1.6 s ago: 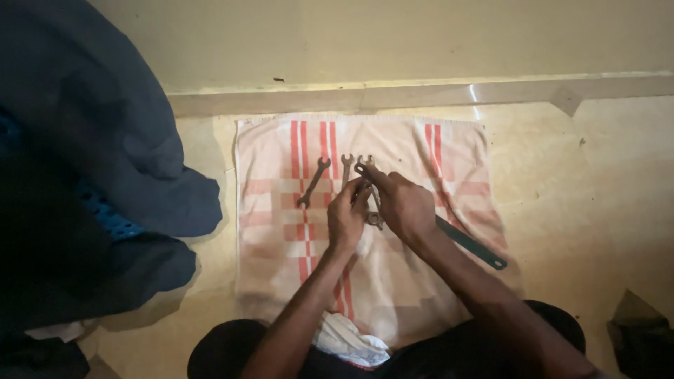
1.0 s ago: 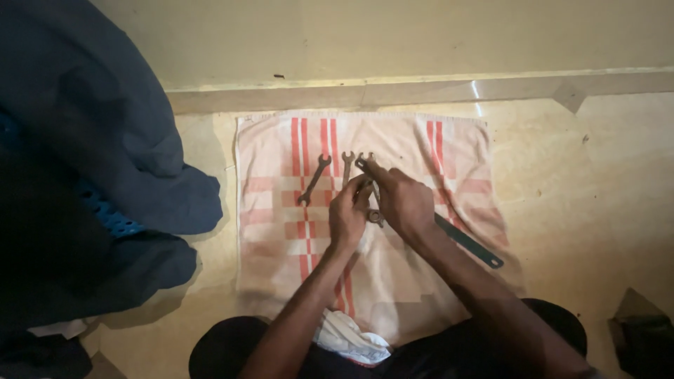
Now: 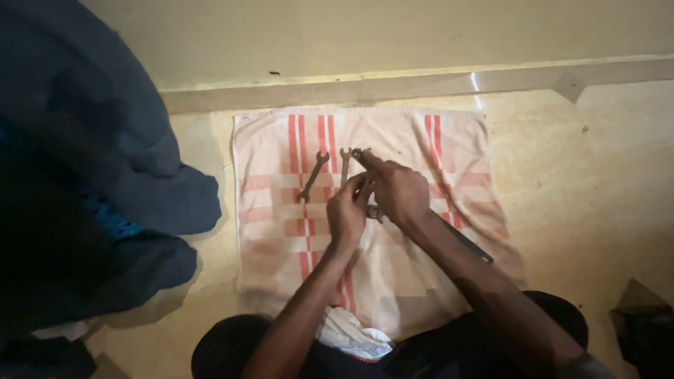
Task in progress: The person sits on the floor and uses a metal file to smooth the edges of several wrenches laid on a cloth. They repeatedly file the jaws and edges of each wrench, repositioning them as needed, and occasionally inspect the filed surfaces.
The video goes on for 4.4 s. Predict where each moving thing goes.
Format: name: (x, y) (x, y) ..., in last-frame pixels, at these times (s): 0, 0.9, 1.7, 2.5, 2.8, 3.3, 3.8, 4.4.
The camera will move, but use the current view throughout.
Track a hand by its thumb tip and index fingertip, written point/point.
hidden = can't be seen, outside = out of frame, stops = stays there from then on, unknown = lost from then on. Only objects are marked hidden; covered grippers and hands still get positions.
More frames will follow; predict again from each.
long dark hacksaw blade: (422, 206) (415, 197) (428, 203) (428, 212) (427, 210) (431, 201) (439, 194) (456, 189)
right hand: (375, 179)/(365, 153) (388, 171)/(386, 170) (378, 174)/(368, 163) (377, 177)/(370, 166) (377, 177)/(369, 167) (383, 180)/(371, 168) (391, 166)/(385, 158) (395, 180)/(372, 166)

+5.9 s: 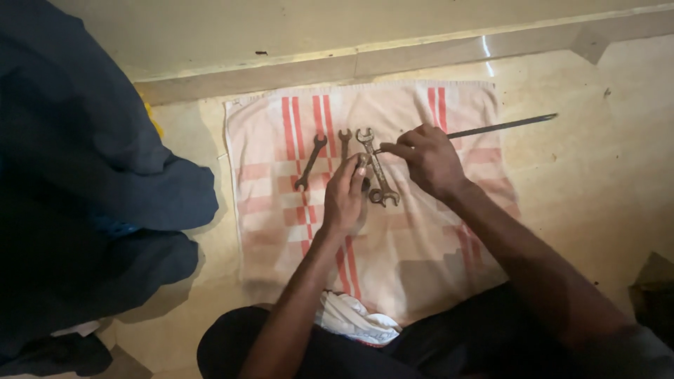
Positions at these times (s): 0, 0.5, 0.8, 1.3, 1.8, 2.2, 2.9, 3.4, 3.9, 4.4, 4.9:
long dark hacksaw blade: (465, 133) (431, 132) (427, 132) (428, 141) (439, 137) (439, 150) (428, 152) (433, 148) (454, 137) (453, 137) (452, 130)
right hand: (407, 155)/(381, 148) (397, 155)/(376, 152) (397, 156)/(376, 152) (390, 160)/(372, 157) (395, 159)/(372, 154) (399, 164)/(376, 157) (388, 164)/(369, 156) (398, 162)/(376, 155) stops

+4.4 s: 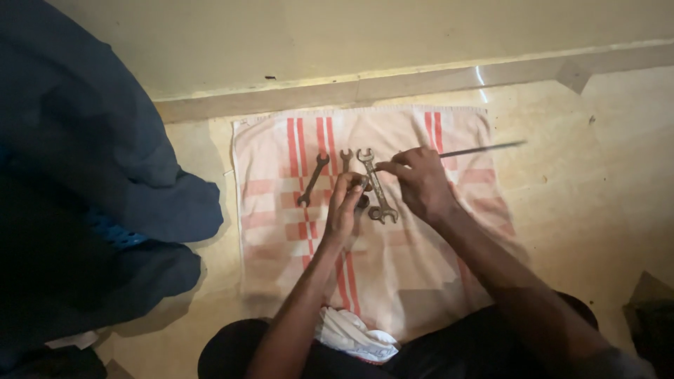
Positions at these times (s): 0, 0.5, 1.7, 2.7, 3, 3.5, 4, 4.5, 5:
long dark hacksaw blade: (450, 154) (449, 147) (443, 185) (460, 188) (468, 196) (444, 177) (407, 137) (401, 170) (412, 185)
dark metal bolt: (363, 188) (362, 188) (360, 181) (364, 185) (363, 179) (374, 185) (373, 134) (371, 161) (380, 186)
left hand: (358, 186)/(362, 179) (358, 186)/(362, 180) (358, 182)/(364, 171) (360, 183)/(365, 171) (363, 183)/(365, 167) (384, 187)/(377, 172) (384, 137)/(373, 122) (385, 162)/(369, 150) (391, 188)/(380, 176)
right hand: (404, 175)/(379, 166) (399, 173)/(375, 167) (385, 177)/(366, 166) (396, 175)/(382, 166) (410, 185)/(396, 176) (405, 179)/(394, 173) (398, 132)/(393, 125) (413, 155)/(414, 146) (428, 177)/(426, 171)

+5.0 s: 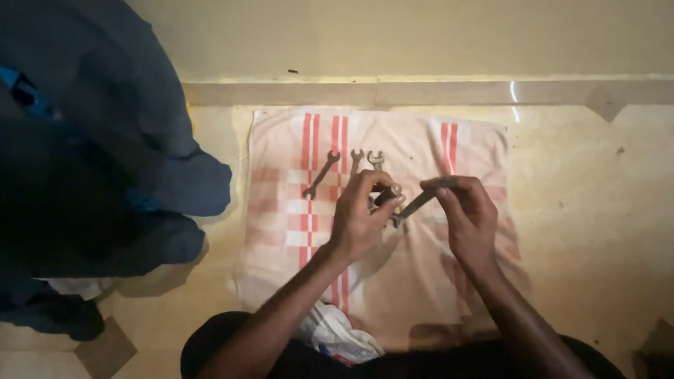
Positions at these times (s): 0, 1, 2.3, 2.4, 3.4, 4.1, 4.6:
long dark hacksaw blade: (423, 198) (478, 222) (432, 177) (428, 173) (452, 152) (428, 136) (424, 130)
dark metal bolt: (389, 195) (389, 196) (381, 203) (378, 203) (389, 210) stops
left hand: (400, 198)/(390, 184) (390, 203)/(393, 183) (388, 207)/(385, 192) (387, 206)/(383, 192) (394, 217)/(392, 202) stops
right hand: (442, 192)/(441, 185) (434, 211)/(418, 188) (434, 202)/(420, 192) (428, 204)/(419, 198) (425, 191)/(423, 188) (413, 188)/(406, 176) (412, 187)/(404, 174)

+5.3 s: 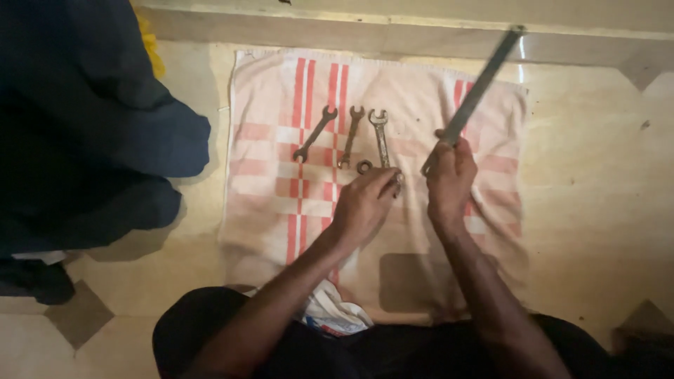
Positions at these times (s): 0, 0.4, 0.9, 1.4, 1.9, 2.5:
long dark hacksaw blade: (473, 99) (422, 103) (443, 102) (441, 110) (430, 115) (433, 107)
right hand: (443, 147)/(437, 133) (417, 153)/(405, 145) (427, 153)/(417, 144) (424, 154)/(415, 146) (418, 157)/(409, 149) (418, 156)/(415, 147)

